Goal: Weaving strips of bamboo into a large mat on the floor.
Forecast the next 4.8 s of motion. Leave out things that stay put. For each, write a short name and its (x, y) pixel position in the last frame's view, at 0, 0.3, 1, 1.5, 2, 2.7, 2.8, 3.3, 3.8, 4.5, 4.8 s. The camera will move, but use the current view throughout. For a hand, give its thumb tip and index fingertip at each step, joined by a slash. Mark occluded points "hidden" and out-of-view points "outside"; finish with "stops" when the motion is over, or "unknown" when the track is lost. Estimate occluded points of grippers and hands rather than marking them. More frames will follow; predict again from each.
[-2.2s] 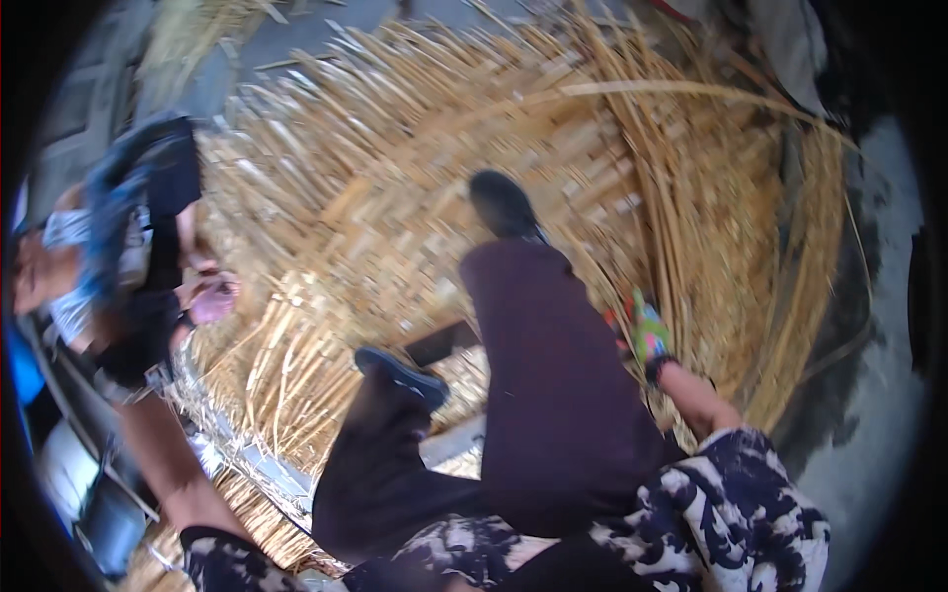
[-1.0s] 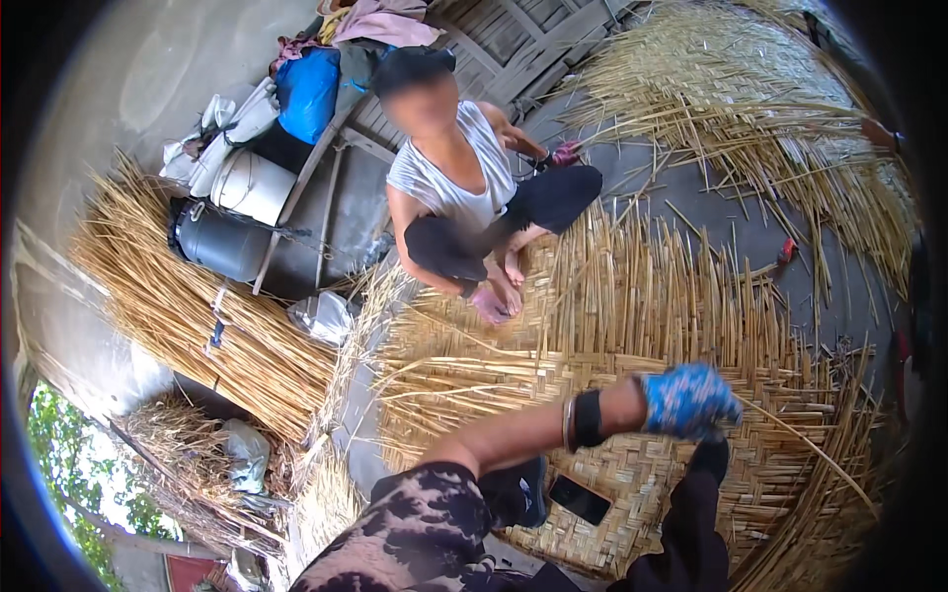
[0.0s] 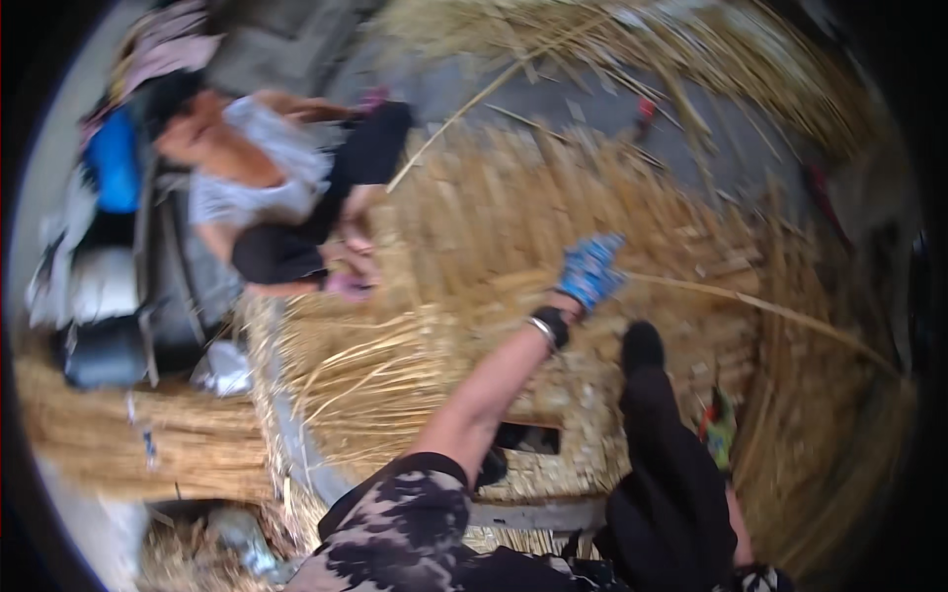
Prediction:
long curved bamboo strip: (763, 305) (802, 299) (803, 250) (670, 254) (657, 247) (589, 196) (580, 190) (652, 237) (648, 255) (660, 240) (668, 255)
orange-handled scissors: (707, 419) (714, 375) (697, 298) (675, 339) (677, 354) stops
left hand: (623, 276)/(616, 239) (647, 278)/(642, 269) (659, 258)/(659, 247) (538, 277)/(538, 266) (511, 261)/(509, 269) (543, 245)/(541, 238) (527, 268)/(527, 257) (541, 268)/(541, 264) (562, 253)/(546, 243) (596, 265)/(593, 259) (575, 244)/(568, 244)
right hand: (705, 413)/(713, 393) (696, 369)/(720, 342) (698, 290)/(696, 275) (684, 363)/(688, 342) (555, 235)/(549, 232) (597, 224)/(580, 224) (559, 260)/(544, 248) (575, 258)/(579, 254) (572, 263)/(579, 260) (605, 256)/(599, 246) (593, 234)/(589, 217)

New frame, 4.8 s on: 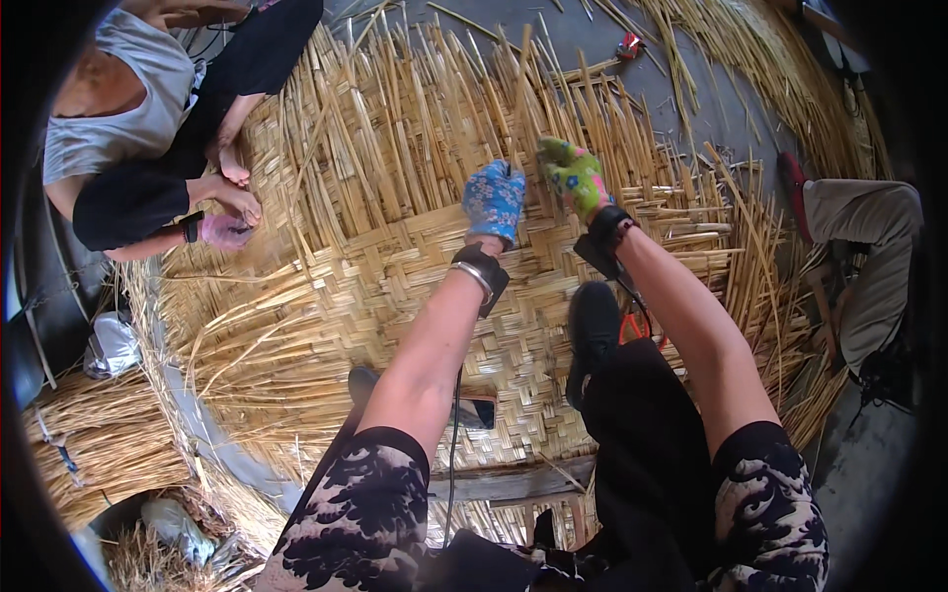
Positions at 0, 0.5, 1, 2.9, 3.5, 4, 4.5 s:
left hand: (520, 174)/(508, 172) (491, 172)/(481, 172) (506, 178)/(512, 171) (553, 208)/(525, 199) (573, 213)/(548, 168) (570, 173)/(557, 180) (560, 172)/(548, 176)
right hand: (544, 164)/(540, 144) (509, 165)/(518, 144) (552, 173)/(546, 160) (603, 189)/(601, 178) (628, 196)/(621, 187) (596, 159)/(594, 147) (580, 166)/(584, 158)

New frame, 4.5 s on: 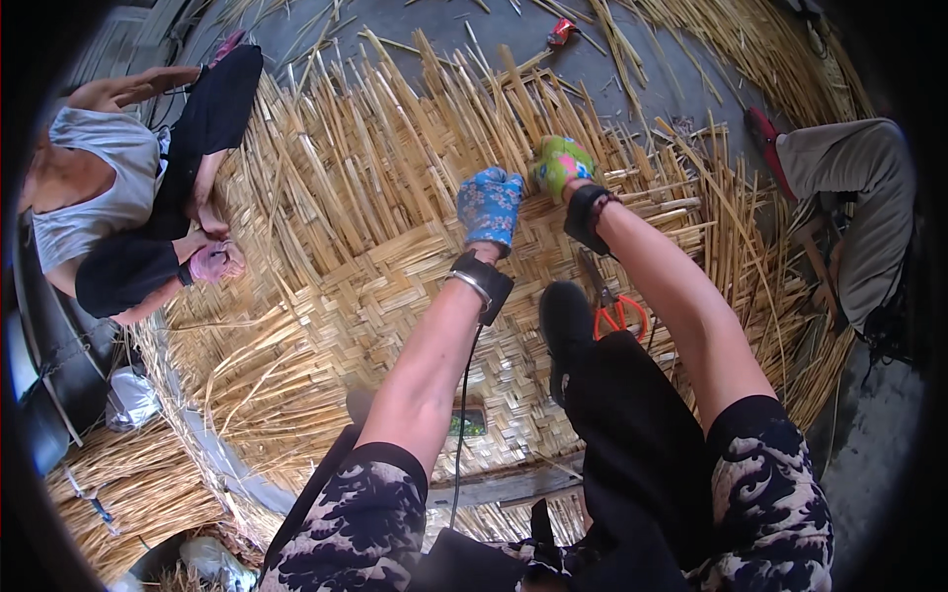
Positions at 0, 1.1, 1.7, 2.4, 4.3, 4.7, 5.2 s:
flat bamboo strip: hidden hidden hidden hidden (332, 352) (340, 342) (308, 342)
left hand: (515, 179)/(505, 184) (587, 183)/(577, 177) (569, 171)/(568, 162) (623, 259)/(650, 221) (362, 349)/(363, 338) (375, 345)/(374, 333) (386, 342)/(389, 333)
right hand: (538, 167)/(542, 158) (612, 192)/(607, 175) (578, 174)/(584, 161) (701, 241)/(696, 227) (438, 327)/(441, 328) (432, 329)/(437, 330) (431, 339)/(431, 347)

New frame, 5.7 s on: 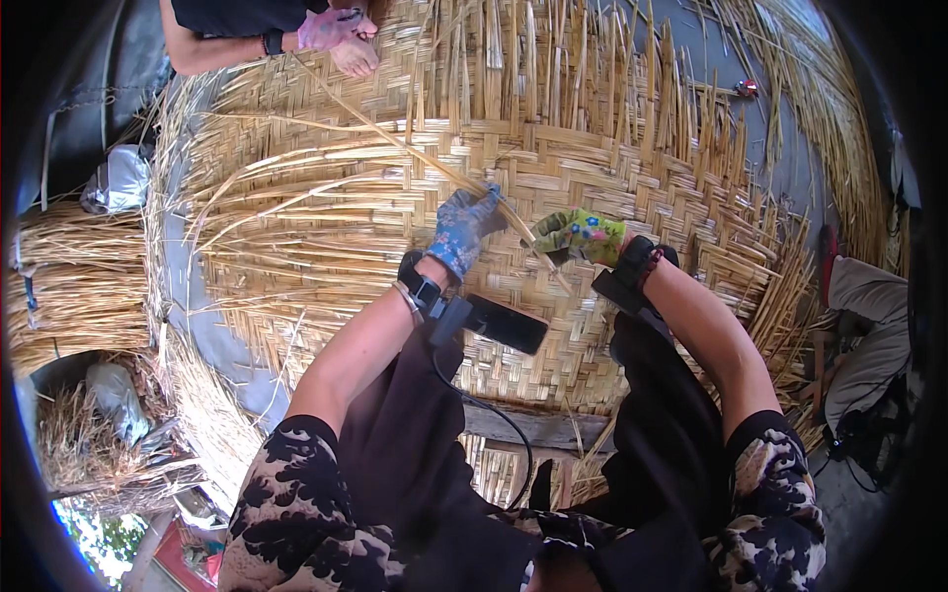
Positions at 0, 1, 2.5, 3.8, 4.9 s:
flat bamboo strip: (437, 166) (464, 158) (518, 189) (528, 242) (810, 247)
left hand: (493, 194)/(496, 190) (534, 208)/(535, 197) (507, 118)/(503, 103) (624, 303)/(614, 285) (782, 266)/(783, 257)
right hand: (543, 241)/(534, 241) (562, 218)/(555, 218) (652, 281)/(652, 280) (678, 306)/(673, 298) (867, 338)/(868, 308)

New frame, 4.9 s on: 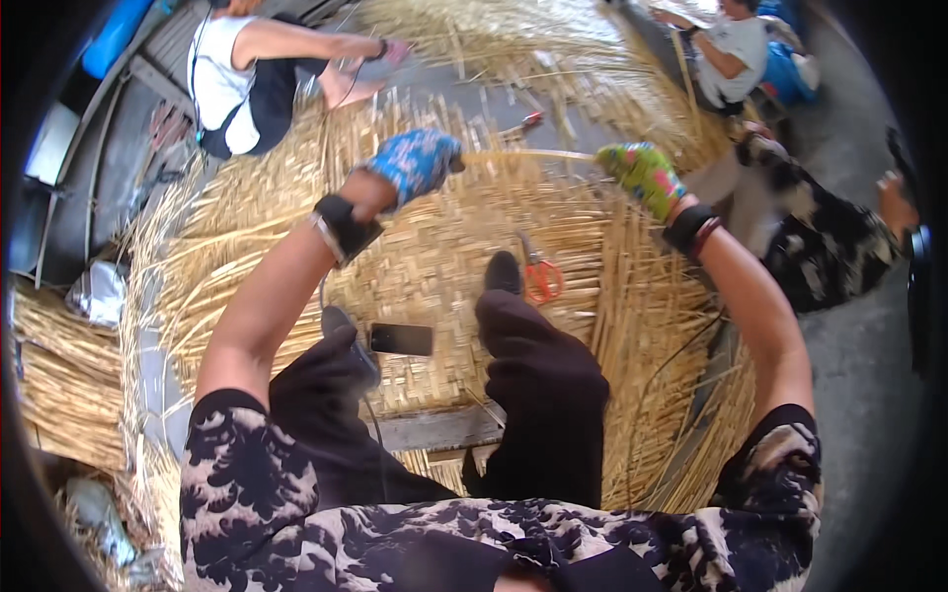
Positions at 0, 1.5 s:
left hand: (449, 169)/(457, 168) (411, 182)/(416, 186)
right hand: (614, 170)/(602, 157) (463, 176)/(452, 177)

